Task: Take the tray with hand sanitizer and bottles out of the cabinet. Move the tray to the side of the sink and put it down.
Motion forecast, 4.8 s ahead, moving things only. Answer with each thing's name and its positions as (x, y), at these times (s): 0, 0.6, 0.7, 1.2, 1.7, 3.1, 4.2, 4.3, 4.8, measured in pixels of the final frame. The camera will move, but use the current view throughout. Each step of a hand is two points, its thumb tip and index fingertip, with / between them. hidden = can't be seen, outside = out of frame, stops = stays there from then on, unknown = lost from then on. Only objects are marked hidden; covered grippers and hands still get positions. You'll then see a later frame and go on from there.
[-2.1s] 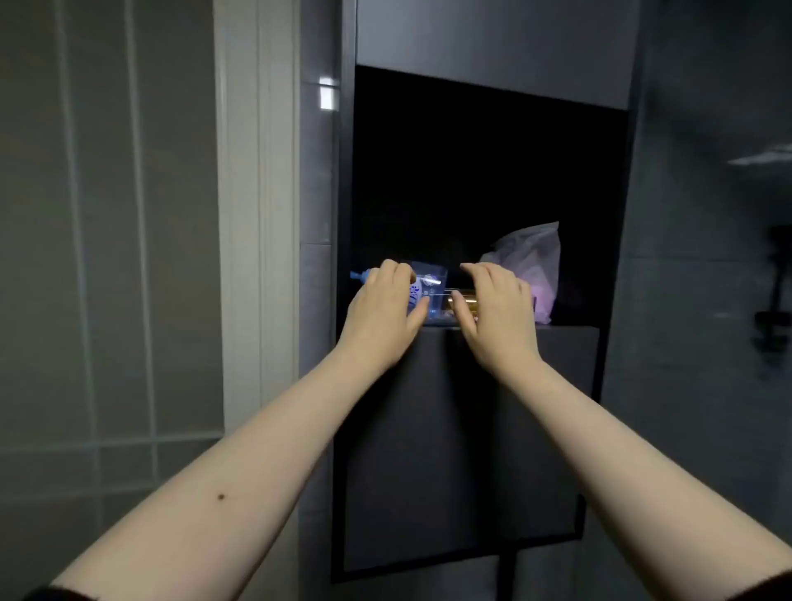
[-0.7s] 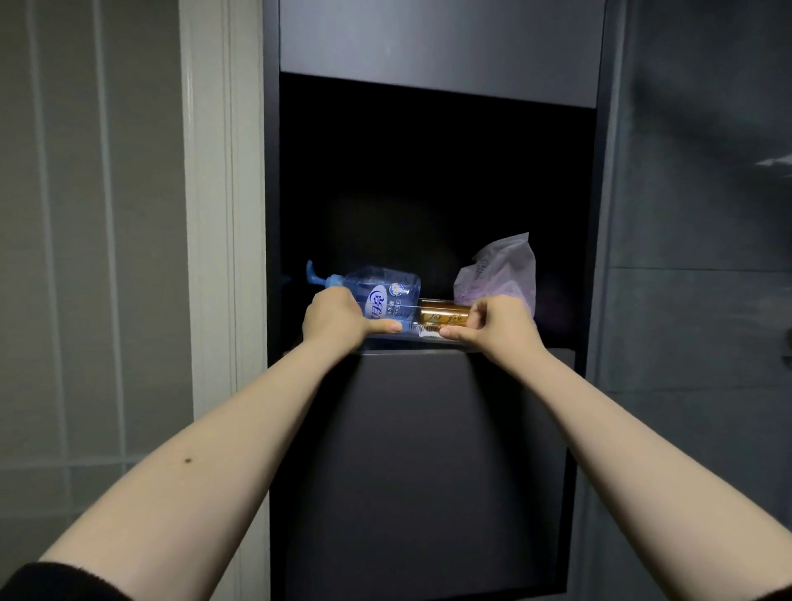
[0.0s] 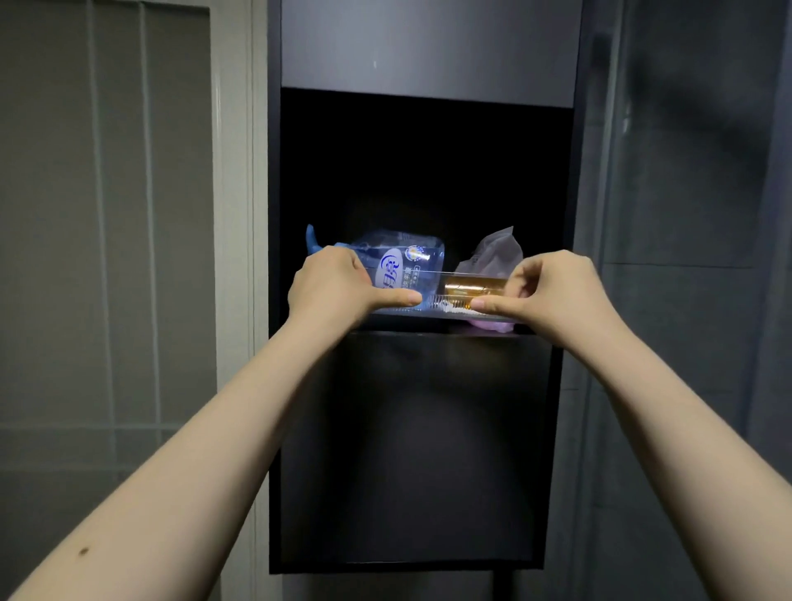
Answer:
clear plastic tray: (432, 299) (363, 325) (341, 327) (139, 364) outside hidden hidden hidden hidden
blue hand sanitizer pump bottle: (392, 269) (309, 286) (283, 289) (54, 326) outside hidden hidden hidden hidden
small amber bottle: (476, 291) (409, 308) (386, 310) (205, 339) outside hidden hidden hidden hidden
left hand: (422, 293)/(359, 294) (352, 321)/(276, 327) (330, 324)/(251, 331) (118, 364)/outside outside unknown
right hand: (469, 299)/(508, 307) (405, 328)/(443, 328) (380, 329)/(421, 330) (189, 360)/(250, 357) outside unknown

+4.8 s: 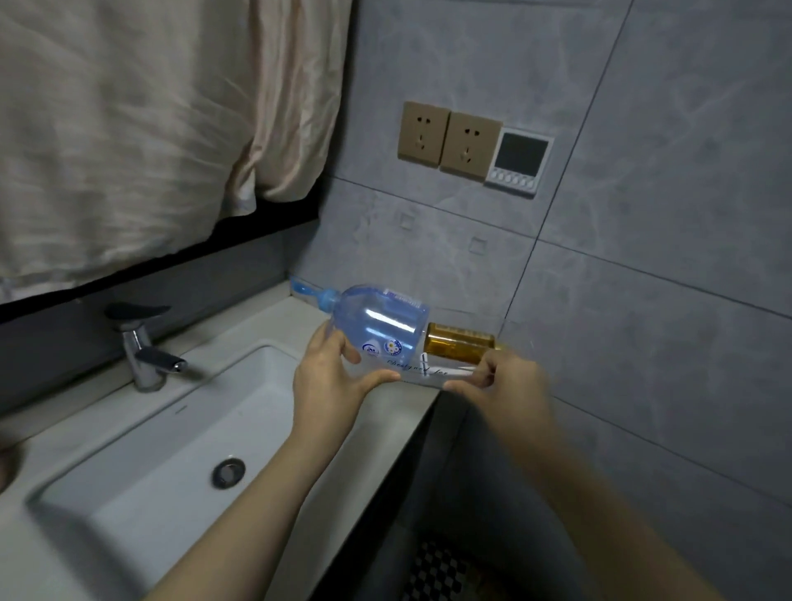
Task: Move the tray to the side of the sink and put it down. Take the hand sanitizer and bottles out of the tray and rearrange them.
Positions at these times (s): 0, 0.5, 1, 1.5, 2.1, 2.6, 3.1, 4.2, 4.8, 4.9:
clear plastic tray: (417, 359) (412, 375) (407, 395) (401, 409) (400, 407) (400, 399) stops
blue hand sanitizer pump bottle: (376, 325) (374, 356) (374, 379) (367, 394) (367, 393) (368, 385) (370, 384) (382, 372) (377, 373) (376, 372)
small amber bottle: (460, 344) (438, 365) (429, 383) (421, 395) (421, 395) (421, 386) (418, 384) (421, 389) (416, 382) (414, 378)
left hand: (402, 374)/(356, 362) (397, 391)/(358, 355) (391, 414)/(363, 392) (384, 428)/(355, 413) (381, 422)/(354, 400) (384, 416)/(356, 395) (347, 382)/(334, 396) (372, 343)/(359, 354) (383, 353)/(366, 346) (385, 360)/(366, 349)
right hand: (443, 382)/(474, 390) (427, 401)/(444, 400) (422, 420)/(435, 420) (415, 432)/(429, 434) (417, 430)/(426, 430) (418, 420)/(428, 420) (426, 397)/(425, 383) (434, 403)/(429, 377) (433, 389)/(422, 369) (426, 384)/(416, 361)

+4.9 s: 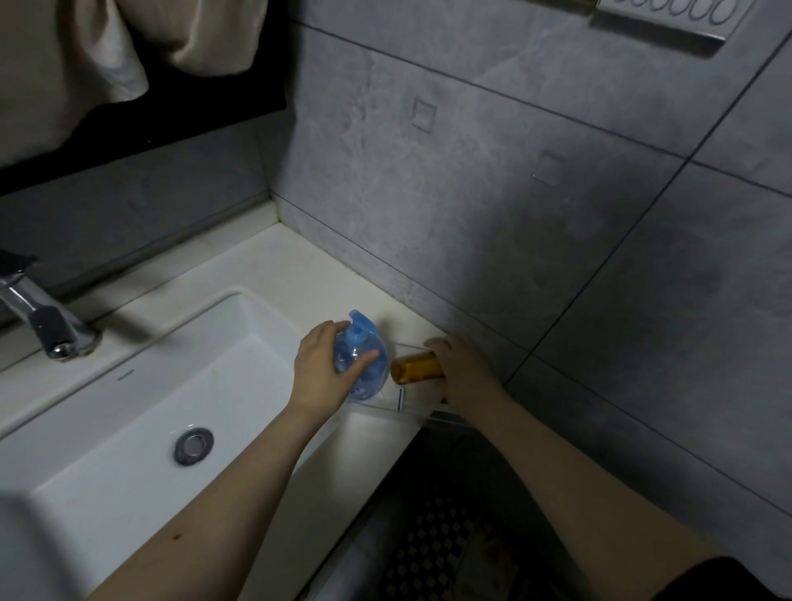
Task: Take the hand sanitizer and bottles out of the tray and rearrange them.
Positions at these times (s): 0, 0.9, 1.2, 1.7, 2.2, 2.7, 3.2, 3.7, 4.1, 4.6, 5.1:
clear plastic tray: (403, 389) (399, 395) (403, 389) (408, 388) (406, 387) (390, 371) (345, 331) (303, 298) (277, 284) (261, 277) (257, 270)
blue hand sanitizer pump bottle: (363, 359) (359, 360) (355, 362) (357, 363) (356, 363) (339, 351) (291, 322) (249, 295) (224, 287) (209, 281) (207, 277)
small amber bottle: (420, 367) (401, 354) (400, 357) (401, 358) (400, 358) (382, 344) (331, 308) (286, 273) (258, 262) (241, 255) (237, 251)
left hand: (373, 347)/(351, 325) (386, 401)/(337, 322) (354, 394)/(319, 345) (319, 381)/(329, 395) (316, 379)/(317, 396) (297, 373)/(310, 385) (251, 348)/(259, 356) (214, 327)/(228, 329) (192, 320)/(208, 319) (181, 314)/(197, 313) (234, 293)/(188, 294)
right hand: (436, 379)/(426, 342) (386, 369)/(396, 347) (423, 370)/(432, 340) (462, 411)/(475, 381) (478, 409)/(486, 393) (471, 391)/(459, 395) (423, 339)/(409, 339) (369, 293)/(366, 288) (345, 271)/(338, 267) (327, 259)/(318, 255) (298, 257)/(316, 248)

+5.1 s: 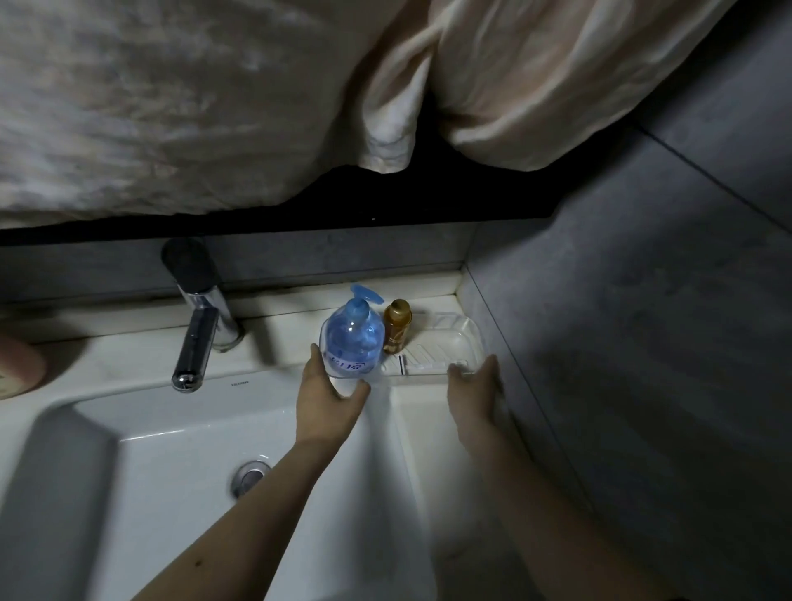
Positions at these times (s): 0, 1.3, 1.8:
clear plastic tray: (403, 351) (401, 321) (400, 320)
blue hand sanitizer pump bottle: (354, 336) (360, 310) (360, 309)
small amber bottle: (396, 326) (396, 296) (396, 295)
left hand: (367, 376)/(327, 346) (378, 346)/(344, 334) (377, 348)/(345, 333)
right hand: (454, 366)/(479, 360) (436, 328)/(457, 333) (442, 319)/(438, 310)

